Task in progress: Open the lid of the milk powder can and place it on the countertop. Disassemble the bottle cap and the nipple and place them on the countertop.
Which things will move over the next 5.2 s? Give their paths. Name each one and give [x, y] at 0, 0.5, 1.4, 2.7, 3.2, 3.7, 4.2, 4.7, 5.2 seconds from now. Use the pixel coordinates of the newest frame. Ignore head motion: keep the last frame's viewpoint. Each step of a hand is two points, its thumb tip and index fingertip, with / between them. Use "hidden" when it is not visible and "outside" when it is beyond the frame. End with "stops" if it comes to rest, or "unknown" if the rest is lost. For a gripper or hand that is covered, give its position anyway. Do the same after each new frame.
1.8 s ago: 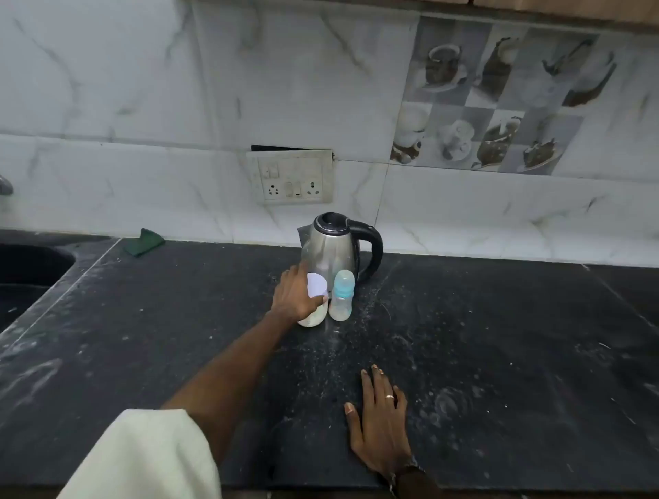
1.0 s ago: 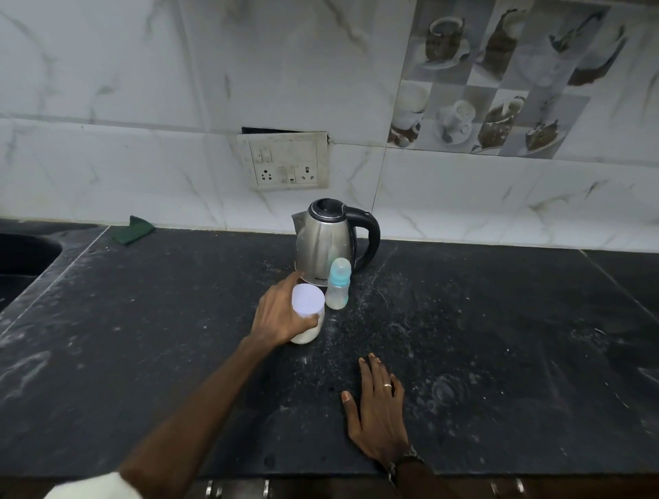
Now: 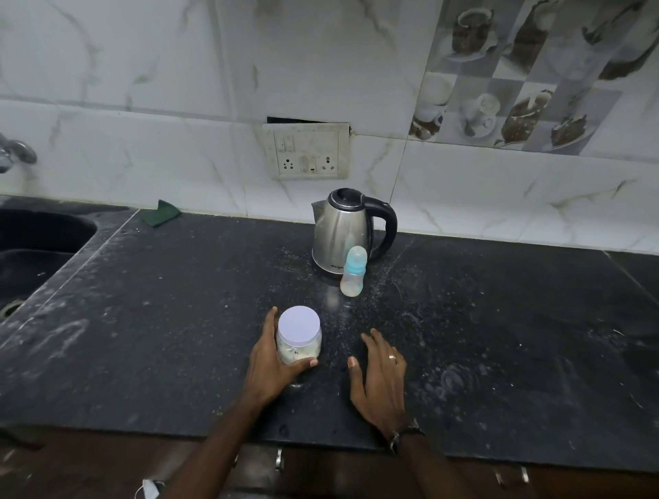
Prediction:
clear milk powder jar: [300, 346] [286, 354] [298, 348] [298, 349] [292, 353] [300, 342] stops
round lavender jar lid: [299, 324] [294, 327] [292, 320] [289, 321] [309, 345] [332, 373] [318, 399] stops
left hand: [317, 364]/[273, 309] [315, 358]/[272, 311] [317, 358]/[270, 307] [317, 366]/[272, 311] [311, 367]/[273, 314] [315, 371]/[279, 321] [315, 369]/[277, 320] [313, 368]/[269, 317] [305, 346]/[263, 311]
right hand: [353, 358]/[361, 338] [275, 336]/[310, 310] [277, 335]/[301, 317] [277, 329]/[294, 312] [295, 344]/[273, 324] [329, 394]/[327, 372] [323, 435]/[323, 404] [351, 272]/[365, 249] [354, 274]/[352, 251]

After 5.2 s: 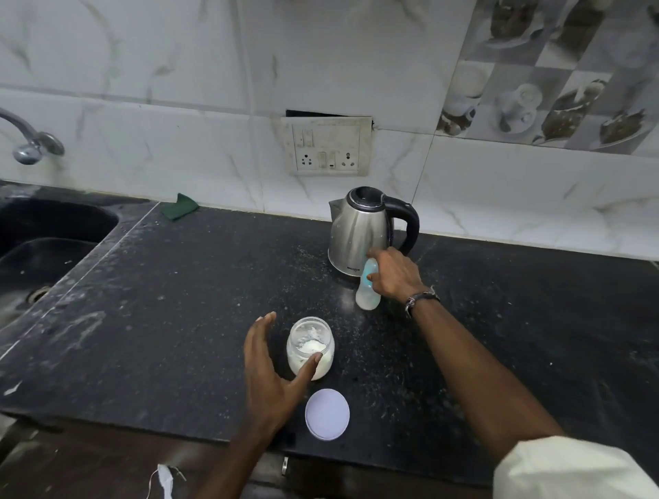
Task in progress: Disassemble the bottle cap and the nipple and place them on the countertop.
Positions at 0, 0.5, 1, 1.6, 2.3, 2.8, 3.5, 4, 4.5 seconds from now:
clear baby bottle: [368, 295] [372, 352] [371, 357] [370, 360] [378, 374] [379, 380] stops
clear bottle cap: [372, 266] [384, 316] [383, 325] [381, 330] [382, 359] [396, 342] [418, 315] [447, 384] hidden
teal ring with nipple: [369, 279] [377, 335] [377, 345] [376, 348] [380, 367] [385, 368] [390, 370] stops
left hand: [315, 356]/[273, 316] [396, 358]/[372, 315] [394, 366]/[380, 338] [398, 370]/[379, 345] [401, 387]/[385, 350] [403, 394]/[388, 366] stops
right hand: [370, 278]/[370, 254] [369, 329]/[383, 310] [362, 327]/[390, 320] [366, 332]/[389, 322] [383, 370]/[370, 350] [369, 360]/[389, 351] [403, 327]/[399, 291] [438, 401]/[457, 359] [398, 356]/[414, 344]

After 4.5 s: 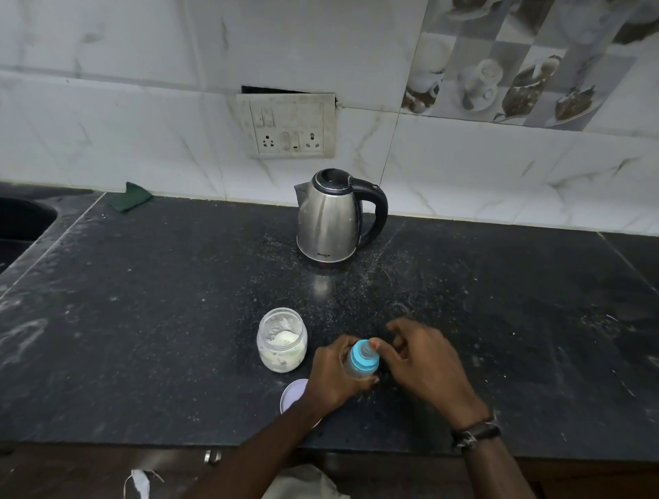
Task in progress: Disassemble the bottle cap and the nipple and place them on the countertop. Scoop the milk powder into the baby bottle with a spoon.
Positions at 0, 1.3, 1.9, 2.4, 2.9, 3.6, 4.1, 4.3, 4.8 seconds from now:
teal ring with nipple: [364, 355] [361, 350] [356, 351] [354, 350] [397, 367] [393, 401] [391, 409] [386, 416] [386, 416]
left hand: [377, 379]/[364, 348] [370, 386]/[361, 358] [372, 380]/[361, 353] [374, 379]/[360, 350] [375, 382]/[361, 352] [384, 391]/[365, 339] [371, 385]/[320, 310] [314, 364]/[246, 303] [302, 375]/[243, 310]
right hand: [371, 341]/[387, 327] [345, 347]/[368, 341] [347, 352]/[361, 339] [348, 347]/[358, 339] [390, 380]/[387, 354] [384, 411]/[390, 385] [382, 400]/[392, 363] [381, 364]/[394, 327] [332, 316]/[342, 291]

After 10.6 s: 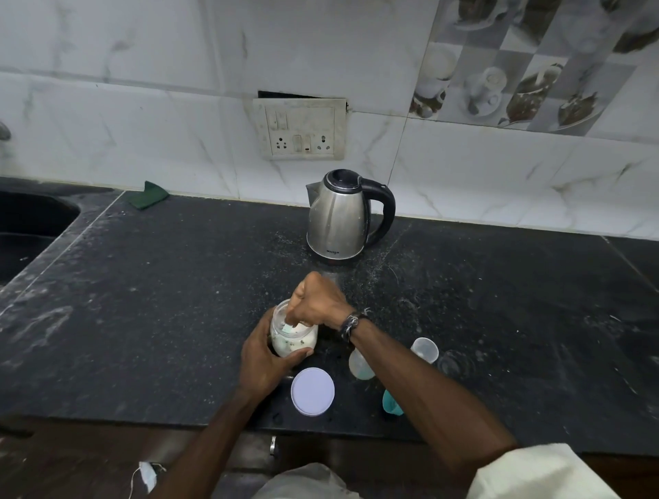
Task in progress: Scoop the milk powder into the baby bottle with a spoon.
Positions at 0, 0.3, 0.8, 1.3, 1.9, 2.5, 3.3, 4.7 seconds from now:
small pale green scoop: [289, 328] [298, 317] [324, 306] [392, 318] [375, 343] [367, 342] [373, 343] [296, 324]
left hand: [310, 356]/[286, 309] [309, 356]/[287, 310] [316, 359]/[283, 307] [373, 363]/[338, 302] [385, 370]/[373, 338] [383, 367]/[373, 342] [383, 369]/[373, 339] [375, 362]/[364, 353]
right hand: [289, 324]/[292, 317] [311, 308]/[315, 302] [348, 299]/[352, 296] [418, 312]/[419, 311] [381, 334]/[387, 331] [378, 338]/[375, 336] [381, 336]/[379, 333] [302, 309]/[303, 310]

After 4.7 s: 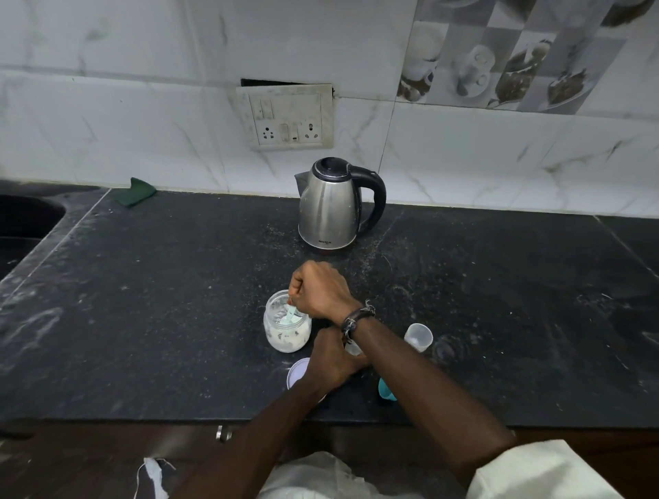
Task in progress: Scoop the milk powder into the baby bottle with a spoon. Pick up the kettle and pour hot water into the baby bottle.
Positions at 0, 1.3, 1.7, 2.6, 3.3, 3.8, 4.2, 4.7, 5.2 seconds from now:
steel kettle with black handle: [331, 205] [329, 203] [331, 206] [363, 257] [408, 278] stops
left hand: [369, 350]/[359, 342] [378, 355]/[368, 324] stops
right hand: [294, 301]/[295, 300] [353, 171]/[366, 175] [361, 167]/[366, 189] [410, 211]/[405, 224] [427, 218]/[445, 223] [416, 226]/[432, 230] [409, 231]/[428, 233] [403, 227]/[420, 230] [400, 228]/[417, 231]

